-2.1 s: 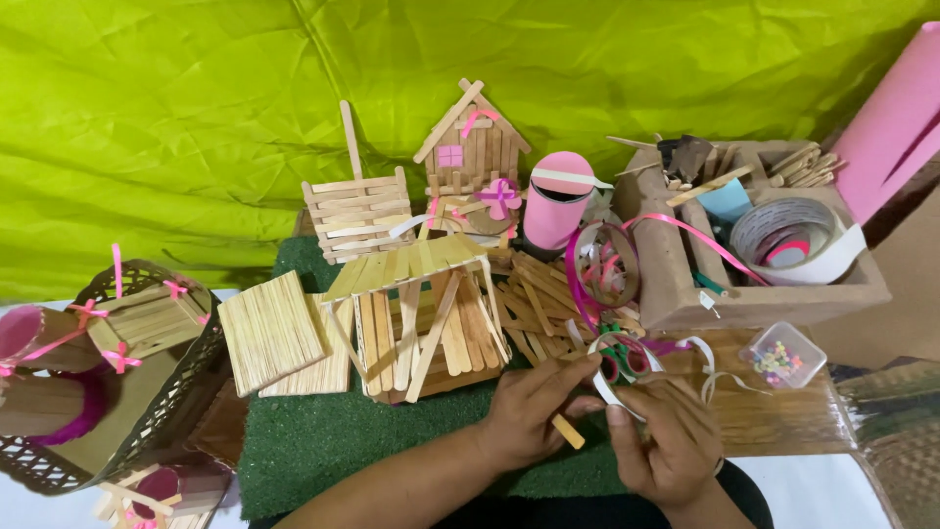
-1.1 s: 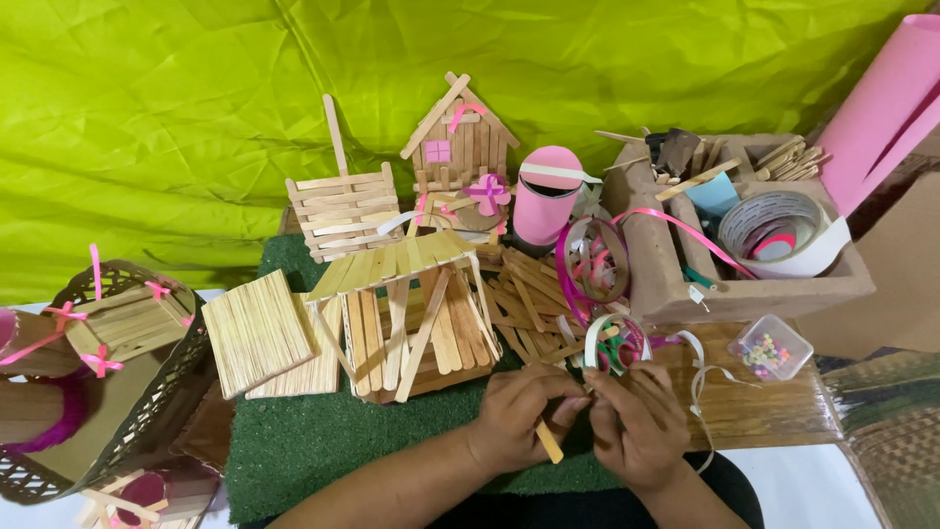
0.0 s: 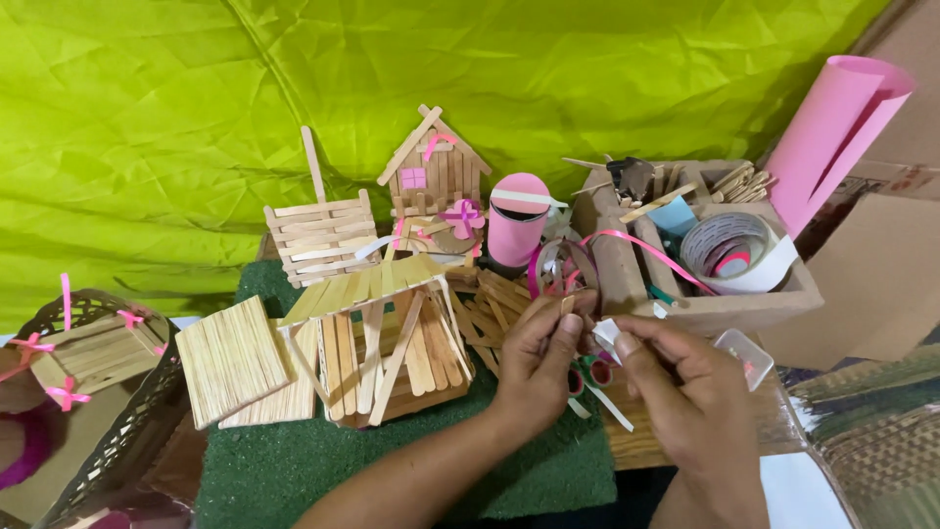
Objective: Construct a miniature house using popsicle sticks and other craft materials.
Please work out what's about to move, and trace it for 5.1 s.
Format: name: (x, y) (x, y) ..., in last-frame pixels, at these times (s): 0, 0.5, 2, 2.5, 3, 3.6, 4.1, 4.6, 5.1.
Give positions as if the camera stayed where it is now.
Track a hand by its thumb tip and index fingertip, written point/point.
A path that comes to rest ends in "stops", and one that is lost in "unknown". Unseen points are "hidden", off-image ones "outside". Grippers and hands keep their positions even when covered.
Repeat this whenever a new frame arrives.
wooden popsicle stick: (567, 307) (559, 308) (598, 347) (603, 354) (599, 355) (601, 357) (607, 313) (622, 299) (618, 315)
narrow white tape roll: (614, 342) (611, 341) (624, 358) (623, 361) (627, 359) (633, 361) (637, 363) (632, 366) hidden
left hand: (576, 322)/(592, 295) (559, 318)/(585, 301) (600, 362)/(618, 340) (603, 366)/(622, 340) (604, 366)/(623, 344) (605, 367)/(623, 343) (592, 370)/(609, 324) (591, 350)/(592, 328) (597, 368)/(592, 351)
right hand: (624, 342)/(611, 323) (619, 353)/(600, 326) (627, 357)/(621, 314) (611, 359)/(611, 315) (607, 360)/(604, 319) (604, 362)/(600, 318) (605, 358)/(617, 303) (610, 354)/(610, 305) (610, 365)/(596, 321)

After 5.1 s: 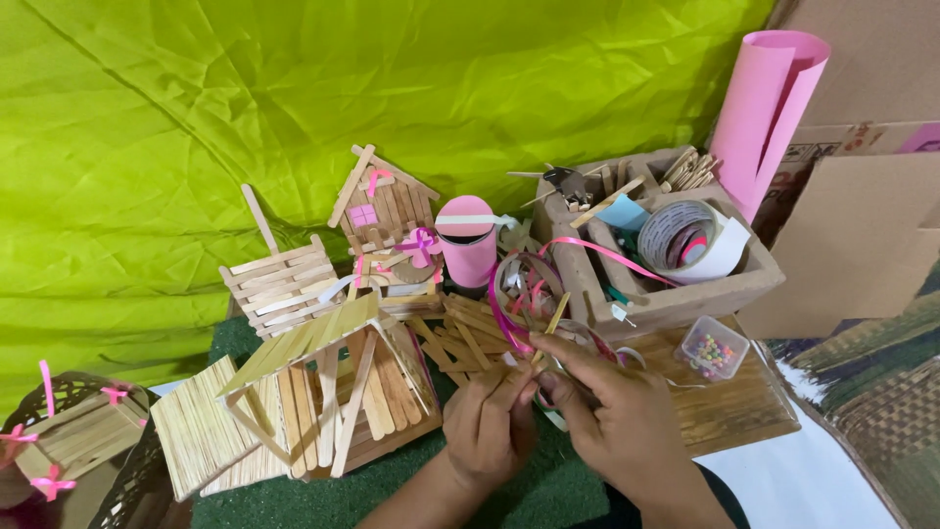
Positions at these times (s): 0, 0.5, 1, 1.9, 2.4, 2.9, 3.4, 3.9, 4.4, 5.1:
wooden popsicle stick: (549, 329) (561, 324) (560, 340) (499, 395) (456, 420) (458, 438) (462, 441) (460, 443) (461, 445) (480, 447)
narrow white tape roll: hidden hidden hidden (569, 367) (544, 380) (543, 372) (543, 372) (541, 373) (544, 371) (525, 384)
left hand: (530, 387)/(525, 370) (556, 399)/(556, 374) (564, 398)/(557, 373) (478, 435)/(472, 422) (401, 466)/(405, 449) (389, 472)/(392, 454) (393, 472)/(394, 452) (390, 476)/(395, 455) (411, 478)/(415, 462) (474, 460)/(466, 457)
right hand: (552, 379)/(534, 337) (574, 383)/(541, 346) (568, 381)/(540, 355) (543, 420)/(549, 361) (527, 426)/(515, 381) (525, 420)/(505, 376) (524, 414)/(502, 387) (525, 415)/(504, 394) (530, 407)/(518, 399) (504, 433)/(496, 431)

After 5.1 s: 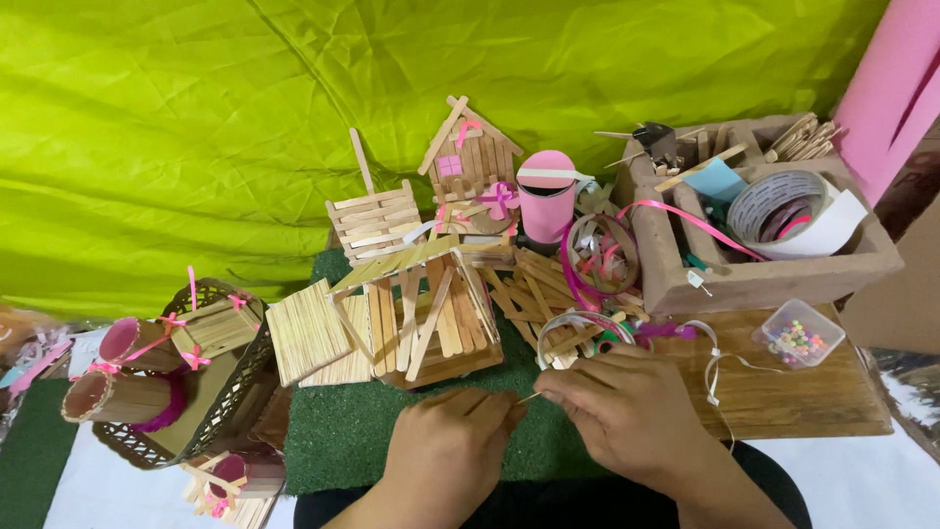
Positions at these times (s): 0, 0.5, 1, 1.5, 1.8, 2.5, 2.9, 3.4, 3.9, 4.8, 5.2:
wooden popsicle stick: (526, 398) (528, 392) (530, 413) (523, 447) (542, 423) (543, 427) (541, 396) (545, 367) (556, 319) (561, 328) (564, 342)
narrow white tape roll: (579, 345) (575, 345) (578, 359) (562, 336) (539, 359) (542, 355) (557, 332) (550, 314) (549, 284) (566, 295) (574, 310)
green-handled scissors: (611, 335) (611, 335) (611, 335) (611, 335) (611, 335) (618, 335) (603, 335) (593, 356) (591, 338) (643, 360) (641, 383)
left hand: (519, 410)/(511, 406) (532, 401)/(518, 407) (535, 414)/(501, 434) (542, 386)/(542, 408) (547, 373)/(554, 383) (551, 368)/(563, 383) (553, 355)/(569, 351) (545, 334)/(565, 320) (560, 314)/(573, 299) (561, 315)/(582, 308) (561, 319)/(588, 328)
right hand: (551, 388)/(543, 385) (551, 387)/(535, 382) (550, 405)/(542, 403) (552, 377)/(518, 325) (627, 344)/(621, 331) (621, 355)/(638, 326) (615, 361)/(627, 327) (613, 376)/(612, 333) (578, 346)/(580, 320) (643, 405)/(625, 362) (682, 420)/(630, 397)

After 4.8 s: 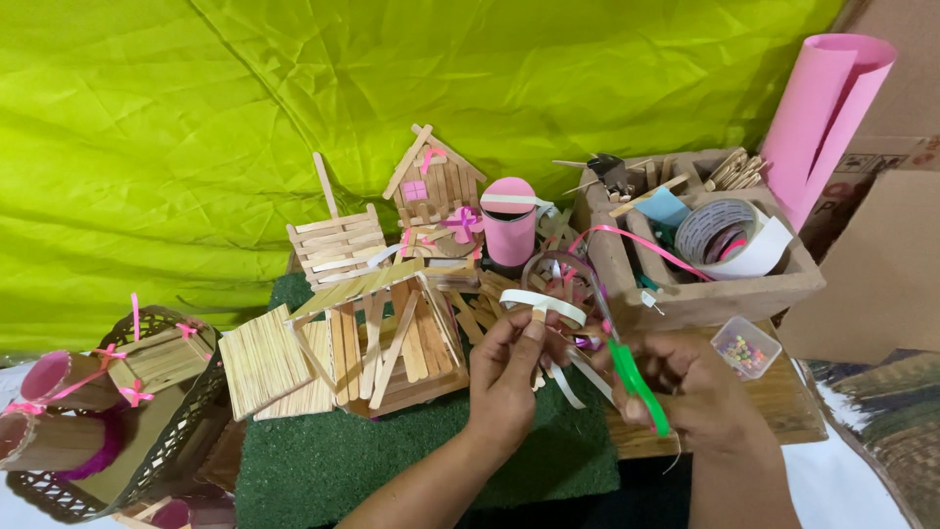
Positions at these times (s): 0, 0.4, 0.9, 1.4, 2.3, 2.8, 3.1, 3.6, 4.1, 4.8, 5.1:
wooden popsicle stick: (538, 338) (542, 352) (563, 378) (570, 399) (565, 376) (533, 373) (528, 384) (536, 389) (537, 372) (535, 361) (537, 361)
narrow white tape roll: (542, 307) (551, 321) (549, 340) (551, 349) (585, 376) (556, 349) (549, 340) (554, 343) (547, 335) (543, 333) (537, 334)
green-handled scissors: (620, 357) (619, 376) (672, 355) (601, 376) (633, 359) (612, 378) (606, 406) (598, 404) (591, 395) (588, 392) (578, 378)
left hand: (537, 326)/(557, 318) (538, 330)/(564, 338) (557, 354)/(535, 397) (566, 375)/(573, 403) (552, 370)/(573, 385) (538, 345)/(560, 362) (535, 344)/(552, 365) (543, 355)/(556, 376) (542, 350)/(546, 374) (540, 352)/(556, 367) (546, 355)/(559, 371)
right hand: (617, 409)/(599, 369) (653, 419)/(604, 402) (640, 418)/(643, 353) (571, 392)/(576, 364) (600, 389)/(601, 351) (612, 439)/(593, 399) (628, 457)/(597, 434) (615, 448)/(585, 433) (612, 441)/(582, 430) (613, 438)/(597, 434) (624, 417)/(561, 386)

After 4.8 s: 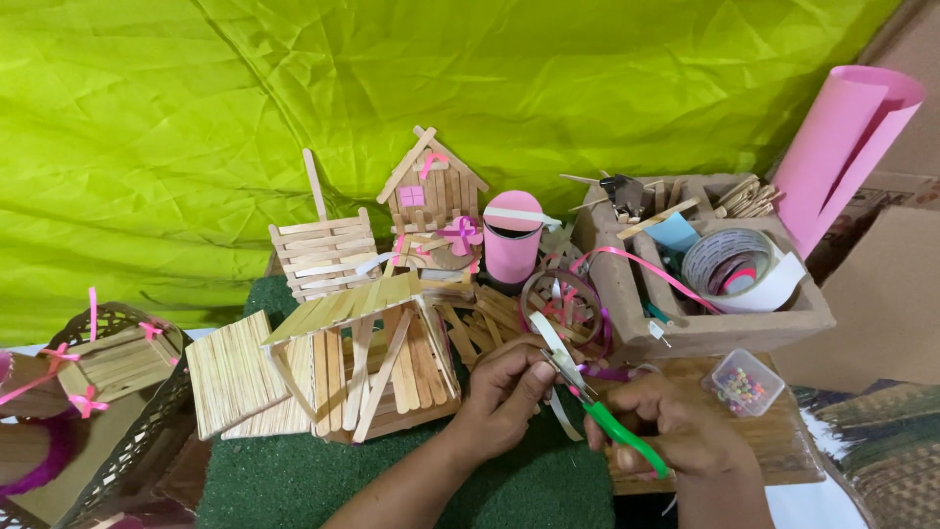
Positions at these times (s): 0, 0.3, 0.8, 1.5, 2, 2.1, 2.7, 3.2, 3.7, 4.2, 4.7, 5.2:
wooden popsicle stick: (540, 375) (542, 374) (525, 361) (522, 363) (521, 381) (519, 380) (521, 382) (531, 387) (536, 373) (583, 400) (581, 400) (589, 402)
narrow white tape roll: (555, 348) (549, 348) (582, 328) (567, 327) (557, 324) (557, 324) (549, 333) (583, 315) (561, 301) stops
green-handled scissors: (598, 411) (599, 404) (612, 420) (612, 447) (580, 356) (571, 352) hidden hidden (577, 389) stops
left hand: (547, 365)/(561, 381) (552, 370)/(564, 386) (565, 371)/(552, 369) (560, 362)/(558, 331) (553, 366)/(544, 333) (554, 363)/(548, 329) (558, 374)/(569, 352) (528, 362)/(566, 381) (528, 353)/(584, 352) (541, 340)/(568, 362) (542, 340)/(553, 360) (559, 359)/(570, 332)
right hand: (617, 458)/(596, 451) (634, 439)/(564, 401) (628, 420)/(557, 431) (601, 491)/(610, 424) (570, 375)/(593, 380) (565, 368)/(576, 360) (548, 376)/(551, 367) (579, 383)/(576, 352) (541, 394)/(555, 407) (567, 382)/(567, 394) (565, 379)/(576, 403) (584, 369)/(587, 389)

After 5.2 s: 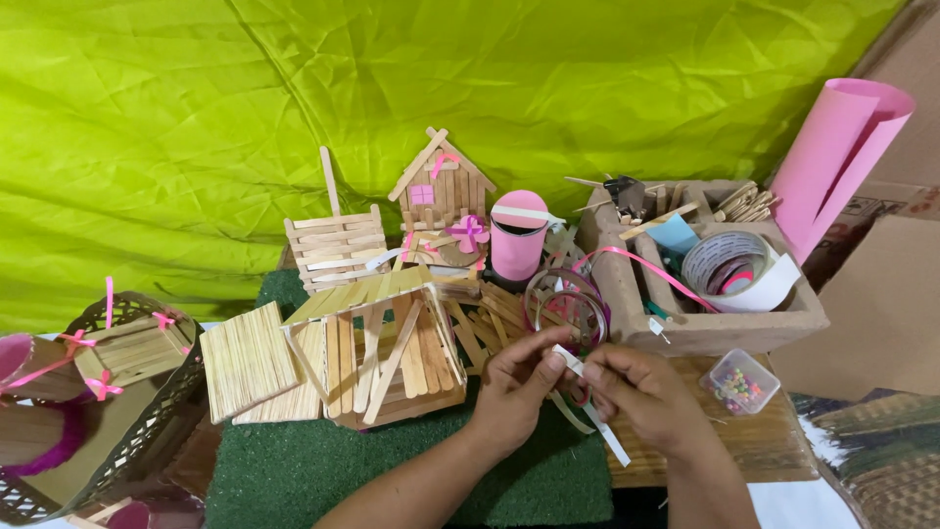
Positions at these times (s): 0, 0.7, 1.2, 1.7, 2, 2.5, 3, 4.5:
left hand: (562, 362)/(573, 336) (568, 365)/(572, 349) (560, 355)/(566, 349) (563, 350)/(567, 350) (564, 355)/(569, 352) (563, 356)/(565, 345) stops
right hand: (587, 373)/(589, 394) (584, 378)/(576, 352) (576, 371)/(575, 352) (579, 363)/(577, 355) (576, 363)/(574, 350) (578, 364)/(571, 354) (575, 360)/(566, 337) (574, 360)/(571, 338)

